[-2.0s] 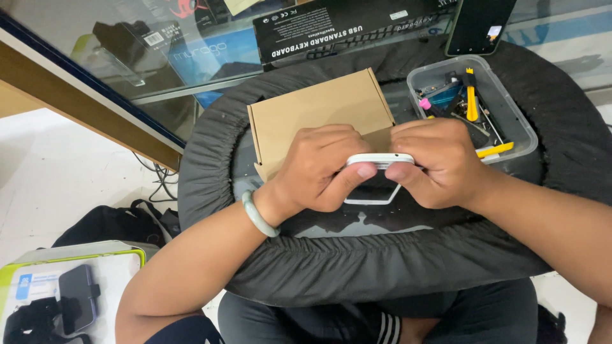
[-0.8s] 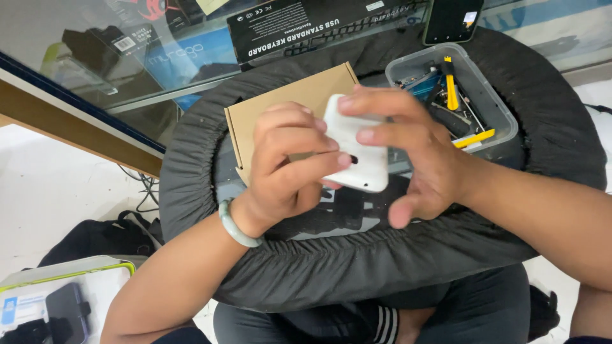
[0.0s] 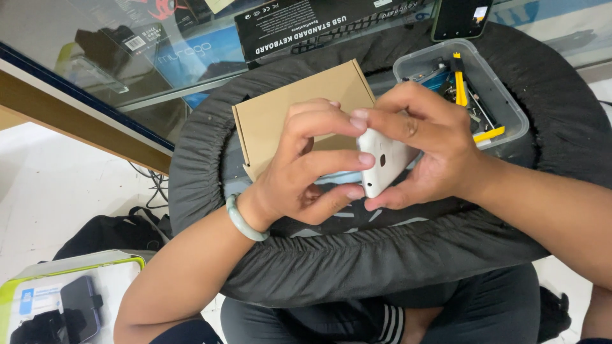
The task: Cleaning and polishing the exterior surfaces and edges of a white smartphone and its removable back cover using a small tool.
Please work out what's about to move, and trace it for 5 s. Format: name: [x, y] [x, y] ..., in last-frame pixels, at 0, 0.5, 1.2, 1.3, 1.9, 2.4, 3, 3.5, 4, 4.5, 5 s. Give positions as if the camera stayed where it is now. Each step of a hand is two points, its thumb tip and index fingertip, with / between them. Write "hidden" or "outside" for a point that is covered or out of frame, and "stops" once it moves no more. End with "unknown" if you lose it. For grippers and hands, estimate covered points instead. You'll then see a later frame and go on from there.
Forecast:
white Samsung smartphone: [384, 162] [383, 160] [354, 118] [345, 116] [335, 130] [340, 134] [343, 147] [342, 143] [358, 139] [344, 124] [349, 117]
left hand: [358, 189]/[366, 163] [354, 188]/[336, 152] [325, 115]/[319, 88] [315, 105]/[307, 86] [316, 100]/[314, 79] [321, 107]/[321, 86] [317, 110]/[331, 96] [313, 104]/[327, 97] [350, 148]/[351, 120] [297, 107]/[309, 97] [295, 91]/[296, 108]
right hand: [369, 209]/[360, 112] [363, 206]/[368, 113] [359, 134]/[363, 85] [353, 142]/[355, 127] [343, 157]/[374, 183] [367, 127]/[324, 123] [356, 150]/[323, 130] [362, 153]/[326, 141] [341, 149]/[334, 115] [352, 155]/[334, 105] [379, 112]/[397, 116]

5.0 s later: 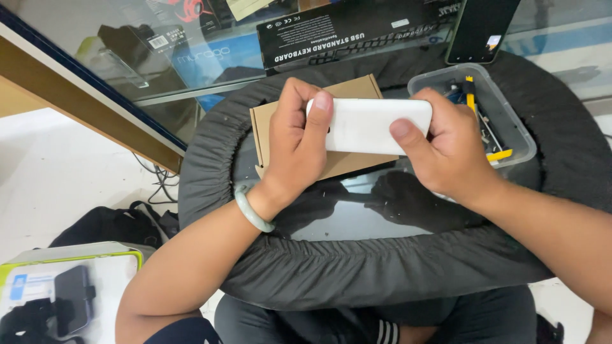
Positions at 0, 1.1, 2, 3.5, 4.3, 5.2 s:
white Samsung smartphone: [368, 126] [365, 122] [360, 126] [386, 142] [357, 156] [420, 77]
left hand: [322, 97]/[318, 113] [313, 106]/[335, 78] [298, 129]/[349, 70] [314, 106]/[326, 148] [326, 104]/[337, 128] [356, 110]/[358, 93]
right hand: [397, 124]/[412, 130] [452, 90]/[403, 140] [357, 165]/[377, 99] [387, 161]/[361, 166] [365, 165]/[380, 180] [436, 67]/[419, 86]

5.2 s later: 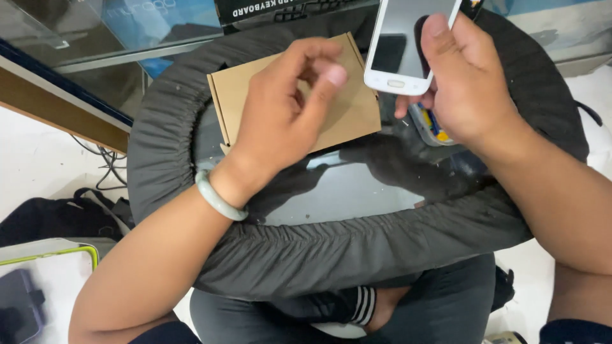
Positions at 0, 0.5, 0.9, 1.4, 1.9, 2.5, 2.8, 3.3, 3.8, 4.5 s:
white Samsung smartphone: [409, 33] [295, 50] [294, 63] [299, 86] [320, 103] [332, 109] [338, 111] [343, 126] [351, 134] [355, 135]
small metal pry tool: hidden hidden hidden [401, 43] [417, 71] [387, 78] [374, 115] [368, 144] [366, 149] [368, 155]
left hand: [337, 75]/[338, 53] [283, 42]/[287, 12] [320, 67]/[288, 37] [282, 62]/[326, 34] [338, 109]/[367, 65] [356, 115]/[372, 77] [358, 117]/[373, 82] [356, 120]/[378, 90] [365, 122]/[388, 95] [366, 124]/[385, 89]
right hand: [431, 20]/[405, 45] [441, 47]/[432, 37] [424, 43]/[417, 49] [401, 52]/outside [417, 71]/[406, 29] [382, 108]/[398, 76] [373, 129]/[385, 99] [369, 148]/[376, 126] [370, 158]/[374, 136] [376, 160]/[381, 144]

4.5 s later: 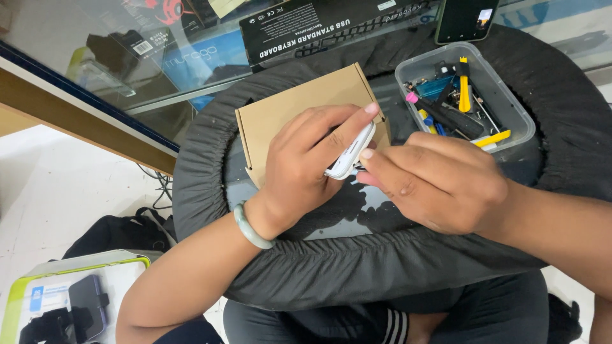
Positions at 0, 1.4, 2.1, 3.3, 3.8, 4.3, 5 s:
white Samsung smartphone: [351, 152] [322, 131] [334, 144] [336, 124] [350, 101] [352, 116] [352, 111]
small metal pry tool: [358, 169] [352, 143] [367, 151] [379, 108] [401, 94] stops
left hand: [361, 142]/[373, 111] [352, 138]/[310, 102] [370, 156]/[325, 118] [306, 97]/[317, 92] [364, 132]/[356, 104] [331, 114]/[345, 132] [335, 144]/[346, 107]
right hand: [366, 173]/[368, 159] [351, 157]/[363, 138] [361, 168]/[375, 141] [346, 143]/[380, 134] [374, 108]/[385, 110] [399, 95]/[396, 84] [414, 99]/[399, 89]

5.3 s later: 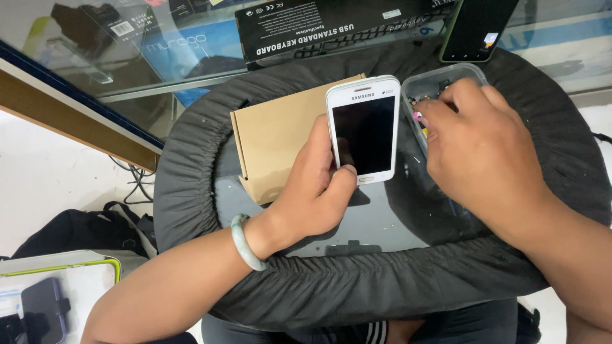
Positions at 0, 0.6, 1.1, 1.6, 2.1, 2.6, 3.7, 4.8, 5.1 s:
white Samsung smartphone: [364, 132] [371, 132] [374, 126] [381, 116] [358, 121] [341, 104] [360, 125] [375, 148] [379, 154]
small metal pry tool: [417, 113] [423, 139] [427, 160] [436, 166] [415, 137] [397, 149] [411, 160] [413, 185] [416, 169]
left hand: [344, 165]/[360, 122] [354, 166]/[364, 125] [370, 157]/[357, 101] [371, 145]/[363, 81] [356, 153]/[329, 92] [342, 145]/[300, 81] [344, 157]/[324, 89] [345, 161]/[348, 109] [346, 164]/[357, 124]
right hand: [442, 130]/[423, 111] [463, 124]/[458, 131] [390, 181]/[416, 133] [398, 186]/[418, 134] [411, 144]/[406, 111] [395, 165]/[392, 138] [396, 167]/[409, 177] [398, 185]/[415, 195] [397, 177]/[420, 183]

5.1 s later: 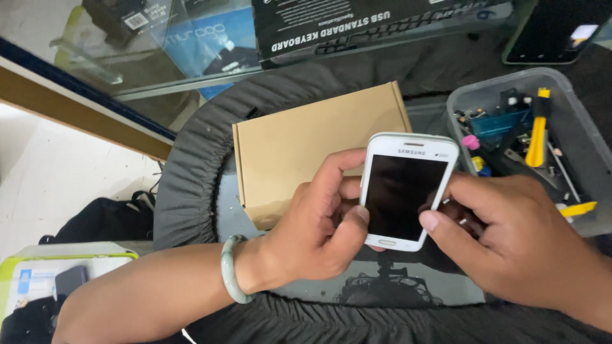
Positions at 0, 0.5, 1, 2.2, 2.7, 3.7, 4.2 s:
white Samsung smartphone: [405, 192] [400, 208] [406, 218] [414, 233] [412, 235] [390, 236] [374, 189]
small metal pry tool: [455, 211] [458, 215] [486, 200] [492, 231] [484, 226] hidden hidden
left hand: [360, 206]/[378, 157] [363, 210]/[371, 188] [368, 219]/[374, 199] [374, 230]/[385, 213] [372, 231]/[389, 214] [367, 203]/[343, 229] [327, 172]/[339, 202]
right hand: [428, 219]/[459, 229] [433, 213]/[474, 238] [455, 200]/[437, 204] [453, 219]/[441, 215] [455, 215]/[441, 218] [536, 171]/[519, 110] [540, 106]/[528, 72]

